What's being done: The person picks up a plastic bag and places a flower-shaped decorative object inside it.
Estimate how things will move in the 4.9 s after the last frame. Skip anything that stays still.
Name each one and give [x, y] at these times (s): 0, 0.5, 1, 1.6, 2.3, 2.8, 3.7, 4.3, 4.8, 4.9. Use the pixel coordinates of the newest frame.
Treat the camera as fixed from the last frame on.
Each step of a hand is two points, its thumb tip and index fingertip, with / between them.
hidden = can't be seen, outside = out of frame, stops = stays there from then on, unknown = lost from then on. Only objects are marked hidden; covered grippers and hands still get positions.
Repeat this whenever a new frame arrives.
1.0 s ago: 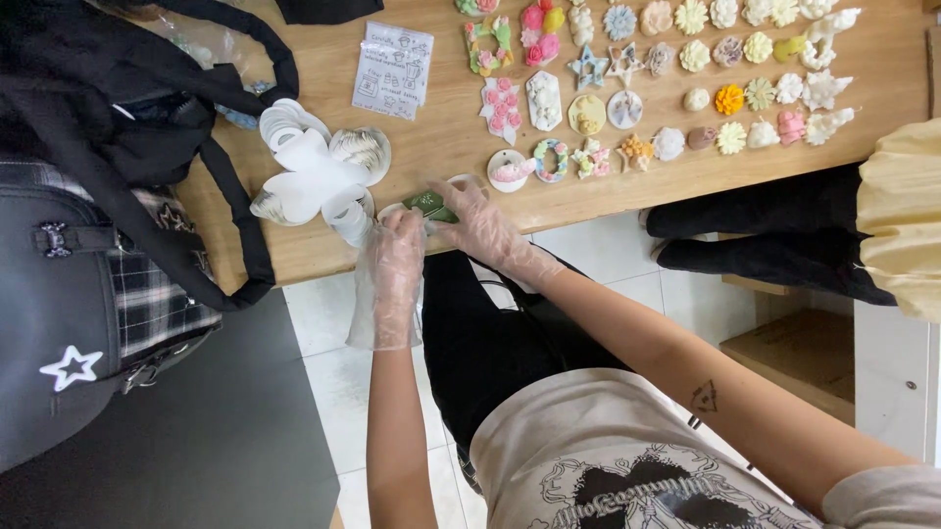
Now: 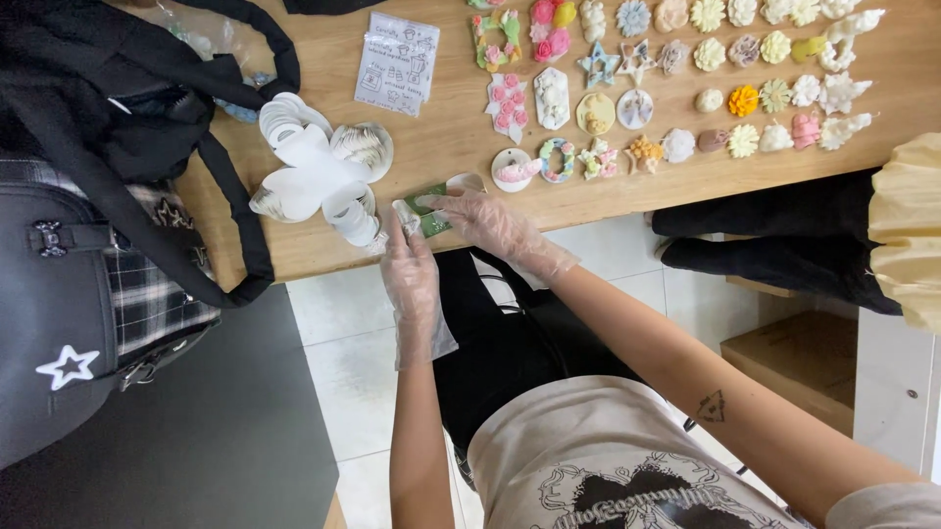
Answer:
green and white folded paper gift box: [429, 212] [432, 206] [437, 204] [440, 203] [446, 200] [450, 201] [430, 222] [429, 208] stops
left hand: [416, 232]/[392, 205] [435, 229]/[417, 204] [437, 224]/[430, 202] [438, 217]/[433, 203] [437, 221]/[440, 203] [431, 200]/[443, 191] [411, 257]/[391, 237] [421, 228]/[394, 200] [433, 222]/[407, 194] [437, 220]/[410, 192]
right hand: [446, 219]/[426, 197] [448, 215]/[428, 191] [452, 218]/[435, 186] [456, 207]/[446, 192] [461, 222]/[459, 195] [490, 248]/[483, 229] [464, 213]/[452, 197] [455, 211]/[447, 198] [455, 207]/[446, 185] [457, 209]/[447, 185]

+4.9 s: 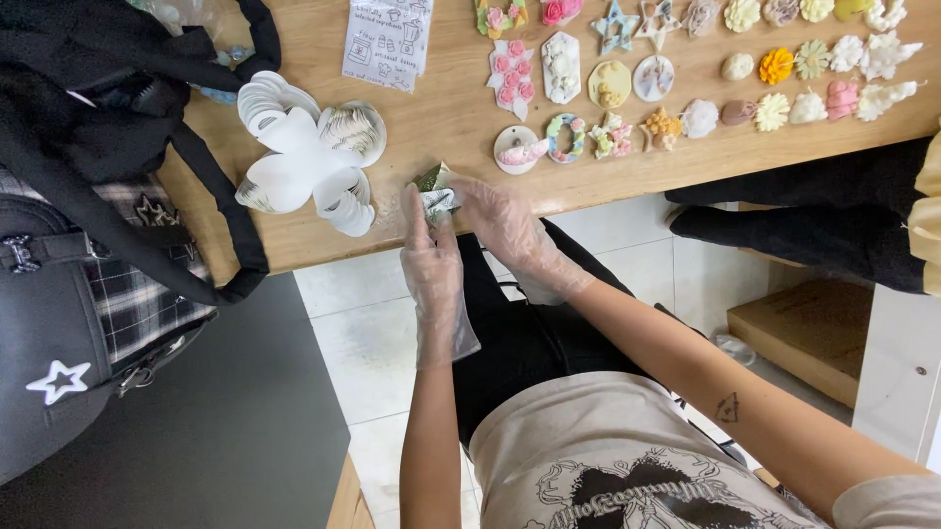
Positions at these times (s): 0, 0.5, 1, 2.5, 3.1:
green and white folded paper gift box: [435, 195] [436, 191] [439, 200] [560, 49] outside
left hand: [442, 215]/[412, 186] [447, 218]/[425, 187] [450, 217]/[424, 195] [428, 110]/[436, 94] [458, 31]/[450, 15]
right hand: [463, 203]/[452, 178] [457, 197]/[456, 187] [463, 200]/[462, 185] [568, 22]/[576, 13] outside

